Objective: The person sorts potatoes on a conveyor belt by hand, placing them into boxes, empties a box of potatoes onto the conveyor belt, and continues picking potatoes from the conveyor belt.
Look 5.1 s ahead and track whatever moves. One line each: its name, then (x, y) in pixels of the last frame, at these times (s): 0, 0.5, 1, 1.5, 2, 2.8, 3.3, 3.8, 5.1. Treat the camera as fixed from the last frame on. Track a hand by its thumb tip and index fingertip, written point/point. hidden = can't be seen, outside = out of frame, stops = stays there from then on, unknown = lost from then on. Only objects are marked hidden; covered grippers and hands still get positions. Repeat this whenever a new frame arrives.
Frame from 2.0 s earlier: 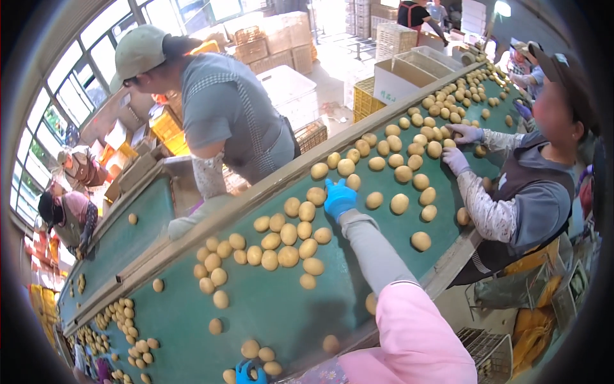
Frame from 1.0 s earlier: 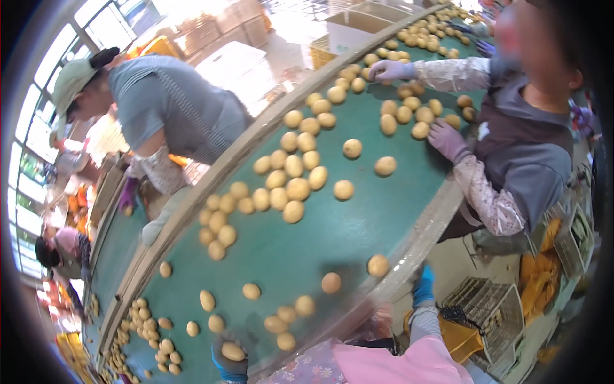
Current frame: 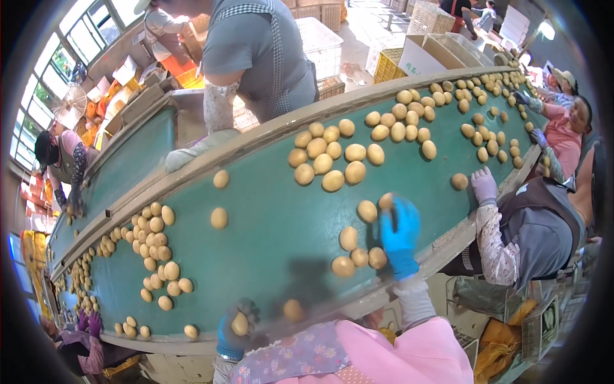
oval potato: (240, 324) (220, 326) (228, 320) (190, 324) (178, 332) (126, 344) (126, 329) (126, 329) hidden
round potato: hidden (351, 154) (268, 252) (174, 307) (154, 315) (110, 335) hidden hidden hidden
pair of oval potatoes: hidden hidden hidden hidden hidden hidden (126, 320) (197, 354) (189, 380)
left hand: (233, 309)/(245, 310) (210, 313)/(219, 313) (222, 320)/(222, 298) (161, 309)/(178, 303) (142, 315)/(158, 309) (107, 337)/(112, 329) (130, 324)/(121, 306) (193, 332)/(200, 327) (166, 341)/(167, 337)
right hand: (382, 215)/(393, 201) (339, 167)/(347, 147) (276, 244)/(277, 228) (205, 300)/(202, 283) (175, 288)/(164, 271) (163, 265)/(167, 250) (124, 319)/(122, 305) (200, 359)/(194, 333) (183, 376)/(194, 379)

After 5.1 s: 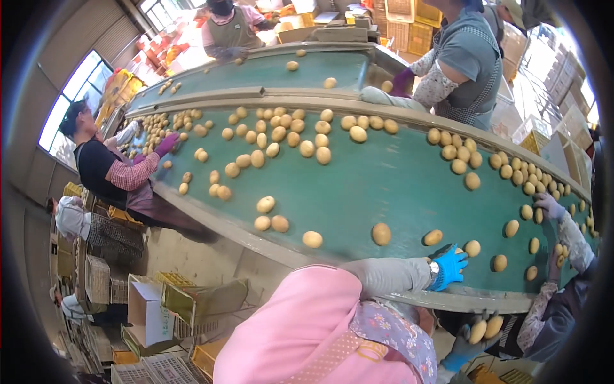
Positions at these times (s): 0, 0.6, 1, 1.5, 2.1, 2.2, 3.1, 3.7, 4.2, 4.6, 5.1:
pair of oval potatoes: (485, 329) (456, 296) (428, 310) (351, 368) hidden hidden hidden hidden hidden hidden hidden
left hand: (446, 285)/(453, 280) (251, 206)/(251, 199) (288, 207)/(284, 186) (340, 170)/(347, 167) (279, 136)/(285, 125) (273, 137)/(278, 126) (224, 193)/(227, 179) (217, 178)/(221, 168) (237, 194)/(242, 182) (208, 130)/(211, 125) (190, 150)/(199, 143)
right hand: (471, 328)/(503, 324) (475, 297)/(470, 274) (443, 315)/(445, 290) outside/(364, 366) outside outside (291, 211)/(302, 190) (311, 160)/(326, 154) (245, 149)/(254, 138) (247, 129)/(248, 119) (196, 151)/(199, 137)

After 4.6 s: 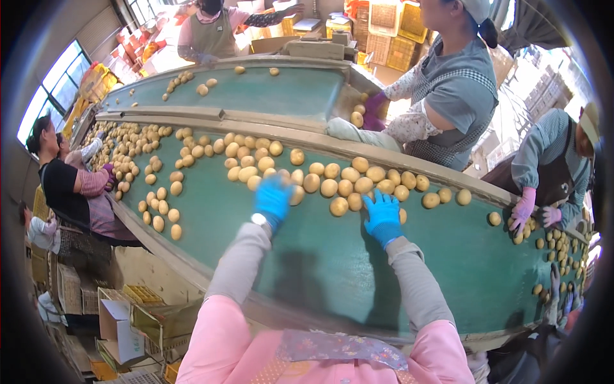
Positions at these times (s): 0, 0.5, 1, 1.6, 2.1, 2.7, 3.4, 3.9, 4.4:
handful of potatoes: hidden hidden hidden hidden hidden hidden (239, 168) (161, 166) hidden
left hand: (288, 195)/(293, 189) (291, 242)/(297, 227) (247, 288)/(257, 272) (169, 180)/(169, 174) (205, 263)/(212, 253) (194, 243)/(201, 231) (175, 224)/(179, 213) (173, 219)/(179, 206) (149, 232)/(154, 222)
right hand: (365, 209)/(365, 195) (309, 246)/(312, 225) (323, 198)/(339, 186) (332, 209)/(346, 196) (253, 197)/(260, 183) (179, 210)/(182, 202) (232, 173)/(246, 157) (158, 163)/(166, 160) (166, 140)/(166, 138)

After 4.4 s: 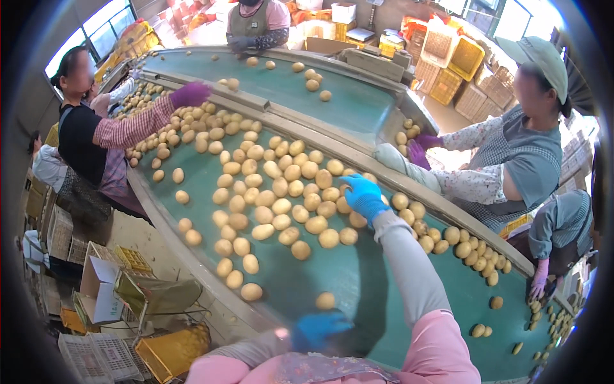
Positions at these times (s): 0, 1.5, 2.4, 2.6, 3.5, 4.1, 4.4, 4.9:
handful of potatoes: hidden (370, 278) (284, 376) (270, 361) hidden hidden hidden hidden
left hand: (337, 334)/(348, 322) (221, 213)/(221, 199) (194, 186)/(200, 175) (200, 255)/(210, 251) (163, 209)/(169, 199) (181, 226)/(191, 224) (164, 164)/(171, 159) (156, 203)/(163, 202)
right hand: (347, 189)/(340, 181) (359, 251)/(356, 245) (294, 382)/(297, 373) (284, 371)/(285, 363) (387, 269)/(402, 275) (181, 156)/(193, 147) (163, 155)/(169, 146) (230, 176)/(243, 168)

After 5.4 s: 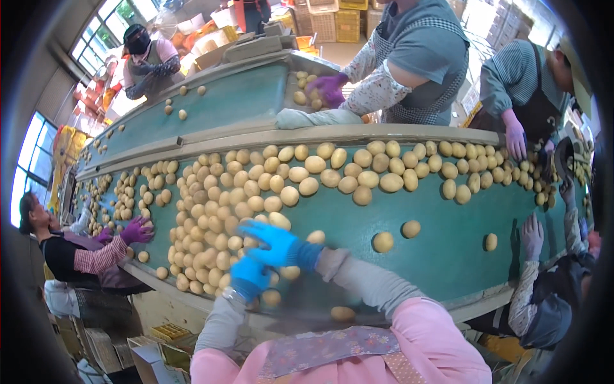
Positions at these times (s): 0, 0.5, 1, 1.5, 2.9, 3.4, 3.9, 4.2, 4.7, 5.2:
handful of large potatoes: hidden hidden (342, 220) (207, 212) (250, 208) (161, 213) (204, 188) (191, 221) (229, 358) (193, 333)
yellow potato: hidden hidden hidden hidden hidden hidden (124, 230) (135, 231) (126, 242) (117, 252)
left hand: (269, 270)/(269, 259) (269, 255)/(284, 246) (316, 314)/(328, 305) (230, 281)/(234, 267) (199, 285)/(208, 275) (151, 239)/(155, 229) (114, 217)/(128, 212) (128, 222)/(130, 215) (142, 267)/(151, 265) (120, 254)/(129, 254)
right hand: (252, 253)/(241, 226) (385, 187)/(397, 173) (332, 221)/(345, 209) (197, 219)/(207, 201) (242, 204)/(256, 196) (153, 216)/(165, 203) (193, 186)/(212, 174) (180, 218)/(199, 207) (233, 371)/(240, 359) (192, 338)/(202, 328)

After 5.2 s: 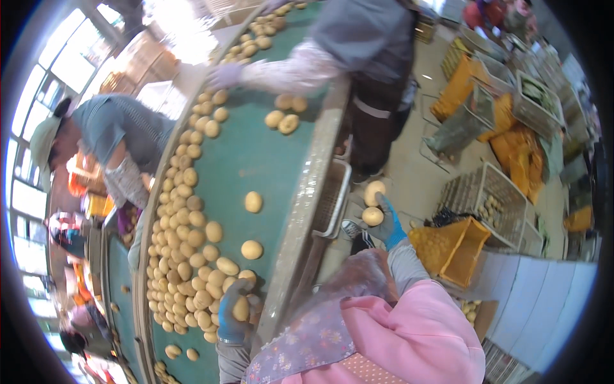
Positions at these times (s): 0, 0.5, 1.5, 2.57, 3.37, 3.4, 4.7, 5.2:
handful of large potatoes: (374, 204) (458, 327) hidden hidden hidden hidden hidden hidden
yellow potato: (241, 308) (321, 281) hidden hidden hidden hidden hidden hidden
left hand: (245, 299)/(249, 283) (319, 255)/(339, 262) (283, 335)/(274, 320) outside outside outside outside outside/(189, 377)
right hand: (381, 197)/(365, 191) (472, 329)/(467, 314) (408, 251)/(422, 238) (208, 245)/(203, 234) (253, 271)/(253, 247) (268, 259)/(269, 234) (157, 298)/(156, 273) (195, 380)/(203, 383)

